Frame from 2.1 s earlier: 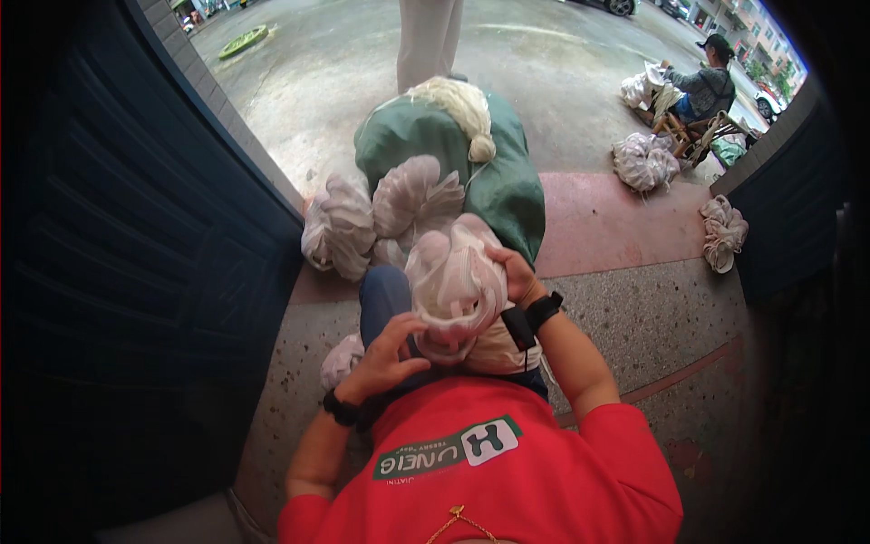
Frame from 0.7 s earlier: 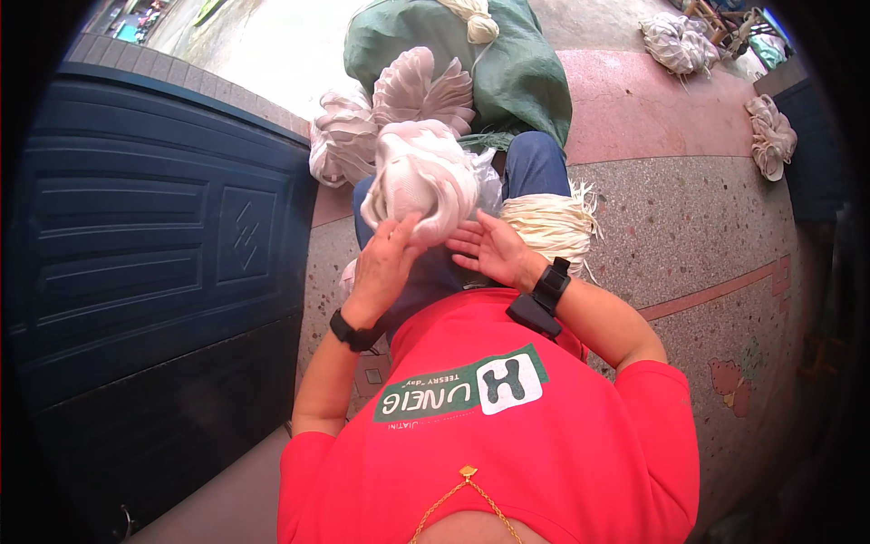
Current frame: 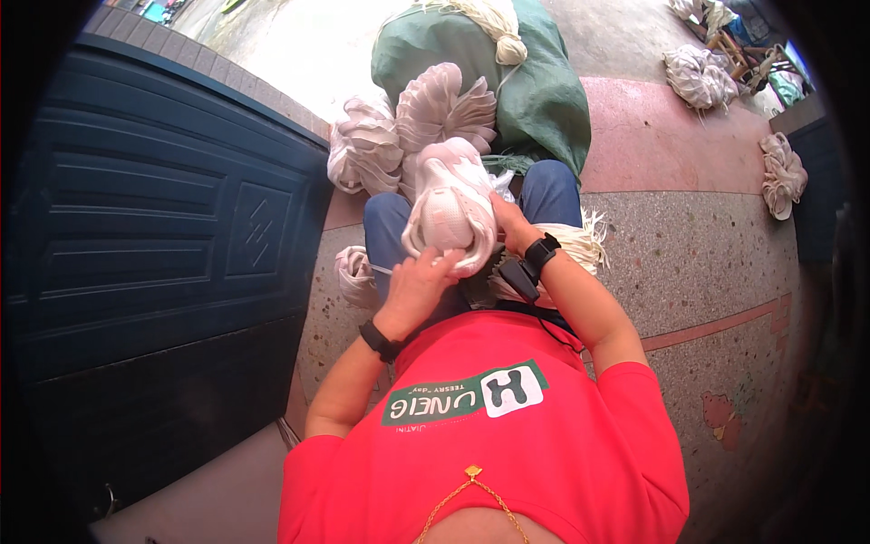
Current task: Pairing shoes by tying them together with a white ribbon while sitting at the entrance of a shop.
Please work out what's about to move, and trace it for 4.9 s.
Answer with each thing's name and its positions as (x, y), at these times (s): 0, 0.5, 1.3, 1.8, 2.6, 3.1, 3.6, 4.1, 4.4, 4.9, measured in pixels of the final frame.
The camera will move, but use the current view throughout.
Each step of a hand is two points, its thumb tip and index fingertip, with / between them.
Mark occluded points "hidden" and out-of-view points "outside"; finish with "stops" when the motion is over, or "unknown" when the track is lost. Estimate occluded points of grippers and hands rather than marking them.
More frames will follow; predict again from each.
stack of pale pink shoe uppers: (451, 211) (431, 194) (241, 168) (275, 182) (446, 205) (449, 209) (451, 212) (451, 210) stops
left hand: (446, 278)/(455, 254) (411, 253)/(409, 220) (192, 237)/(196, 217) (234, 246)/(231, 226) (445, 266)/(450, 246) (425, 234)/(412, 223) (429, 242)/(425, 244) (456, 250)/(457, 232) (457, 252)/(460, 237) (486, 253)/(492, 247)
right hand: (488, 193)/(479, 203) (484, 191)/(482, 202) (235, 106)/(231, 111) (285, 111)/(279, 121) (483, 207)/(479, 208) (480, 227)/(482, 208) (477, 233)/(478, 216) (484, 235)/(482, 219) (517, 213)/(512, 200) (543, 272)/(539, 262)

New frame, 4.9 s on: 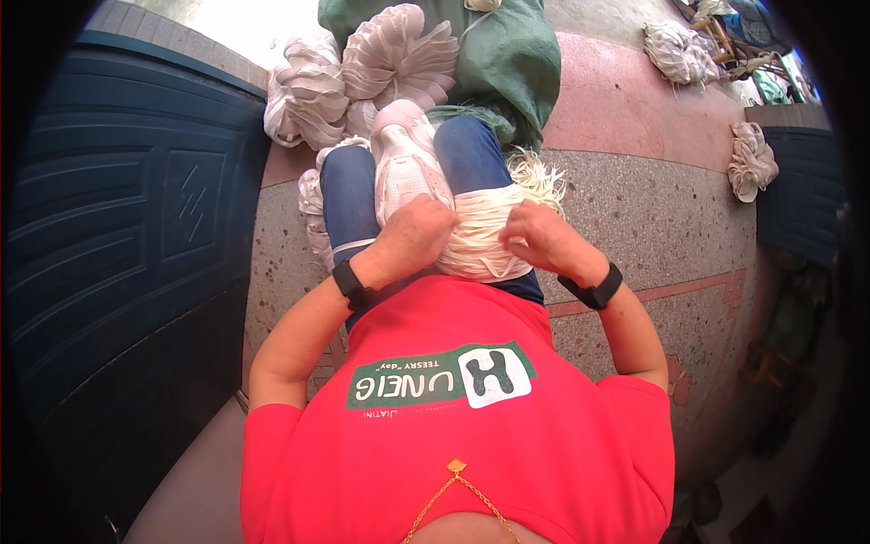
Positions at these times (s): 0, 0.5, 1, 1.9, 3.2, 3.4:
white flat shoelace: hidden (507, 241) (435, 196) (411, 160) (404, 149) (393, 143)
left hand: (447, 231)/(454, 224) (494, 256)/(495, 252) (352, 221)/(359, 226) (405, 168)/(392, 162) (400, 162)/(392, 160) (396, 162)/(389, 147)
right hand: (510, 252)/(507, 242) (524, 235)/(523, 232) (533, 174)/(524, 164) (427, 156)/(428, 160) (413, 159)/(414, 157) (397, 154)/(400, 151)

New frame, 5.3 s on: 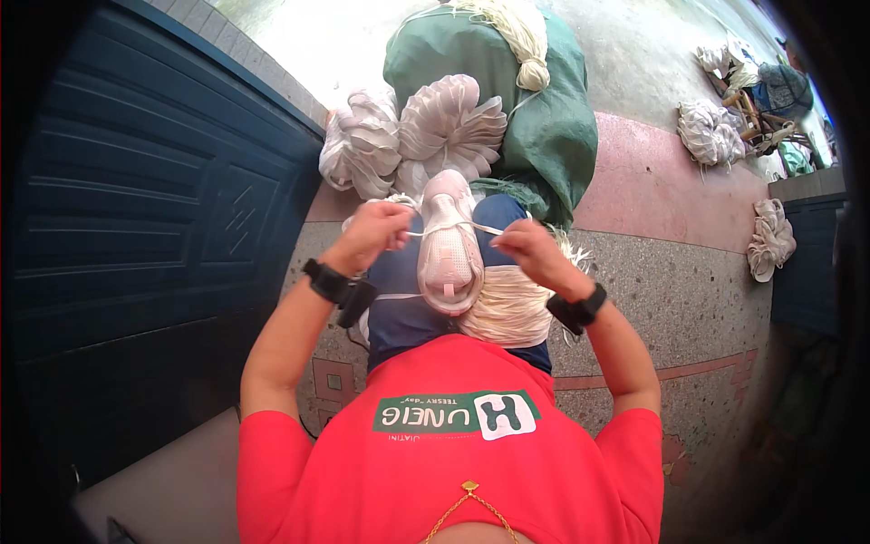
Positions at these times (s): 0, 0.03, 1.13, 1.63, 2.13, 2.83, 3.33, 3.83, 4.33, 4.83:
white flat shoelace: (450, 224) (452, 225) (458, 228) (455, 224) (443, 228) (473, 228) (447, 214) (461, 228) stops
left hand: (408, 216)/(412, 218) (421, 219)/(423, 223) (446, 228)/(448, 221) (460, 241)/(454, 240) (429, 258)/(430, 254) (427, 242)/(428, 247) (438, 211)/(439, 212) (439, 210)/(437, 210) (456, 208)/(457, 208) (424, 234)/(421, 236)
right hand: (514, 246)/(506, 242) (501, 252)/(493, 249) (468, 244)/(477, 234) (473, 247)/(474, 242) (481, 268)/(476, 265) (733, 54)/(749, 41) (456, 220)/(458, 220) (481, 263)/(494, 275) (514, 311)/(522, 320) (577, 317)/(579, 311)

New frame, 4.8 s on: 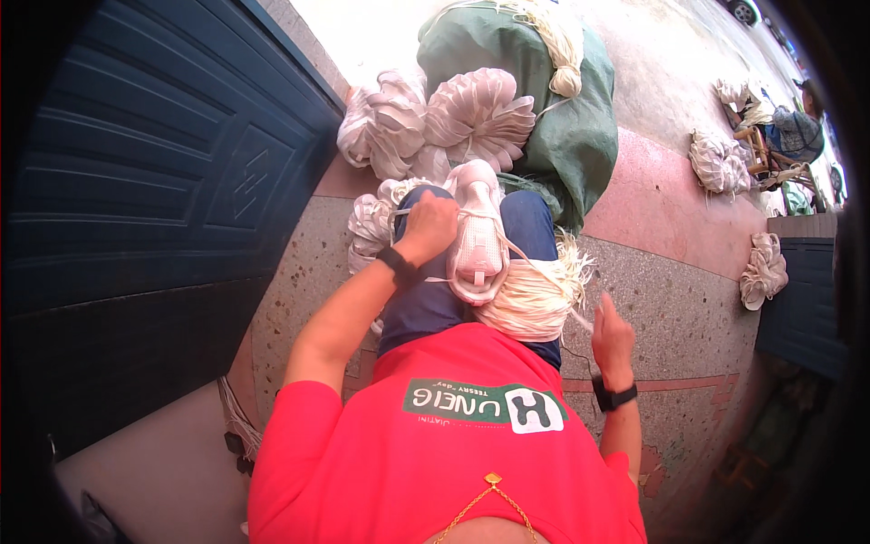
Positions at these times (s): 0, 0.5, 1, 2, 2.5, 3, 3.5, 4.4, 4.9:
white flat shoelace: (489, 222) (473, 215) (465, 215) (476, 222) (536, 210) (485, 209) (503, 239) (517, 217) (526, 224)
left hand: (456, 217)/(452, 219) (453, 219)/(452, 220) (457, 233)/(453, 227) (468, 255)/(478, 241) (542, 217)/(545, 214) (497, 222)/(499, 226) (467, 215)/(469, 201) (461, 210)/(465, 203) (477, 202)/(483, 192)
right hand: (593, 320)/(595, 315) (476, 222)/(479, 221) (468, 227)/(474, 229) (490, 271)/(497, 272) (556, 214)/(538, 221) (511, 213)/(489, 207) (571, 220)/(552, 226) (813, 151)/(766, 67) unknown

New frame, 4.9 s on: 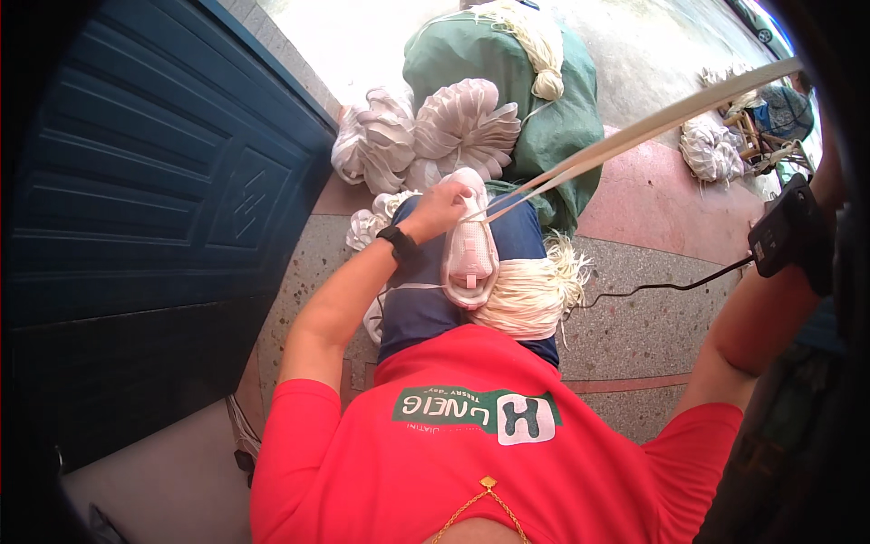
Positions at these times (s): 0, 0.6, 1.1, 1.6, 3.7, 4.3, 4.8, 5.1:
white flat shoelace: (485, 218) (510, 224) (499, 218) (502, 223) (485, 213) (469, 225) (463, 233) (465, 225)
left hand: (461, 210)/(466, 200) (483, 218)/(488, 208) (457, 220)/(463, 210) (468, 210)/(478, 197) (212, 115)/(223, 121) (438, 238)/(441, 244) (435, 242)/(435, 245) (439, 237)/(435, 237)

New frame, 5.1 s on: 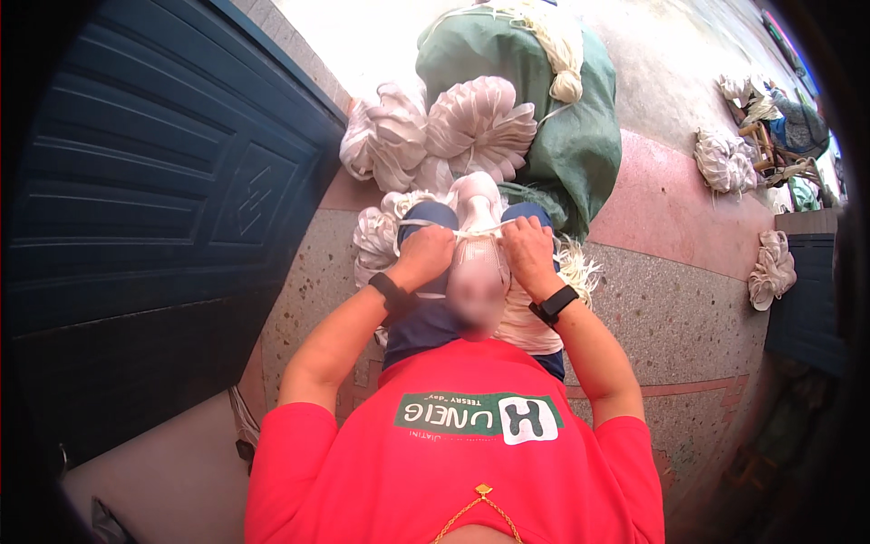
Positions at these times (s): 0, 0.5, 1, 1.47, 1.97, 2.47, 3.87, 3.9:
white flat shoelace: (477, 233) (476, 233) (477, 232) (490, 225) (477, 235) (486, 233) (511, 243) (509, 241)
left hand: (450, 244)/(445, 243) (448, 248)/(447, 247) (455, 256)/(448, 252) (483, 264)/(501, 252) outside (475, 238)/(471, 229) (476, 222)/(480, 214) (467, 226)/(473, 218)
right hand: (508, 243)/(508, 243) (493, 246)/(501, 249) (493, 257)/(502, 251) (495, 249)/(495, 245) (498, 254)/(498, 248) (493, 254)/(495, 248) (796, 243)/(795, 243) (796, 243)/(795, 243)

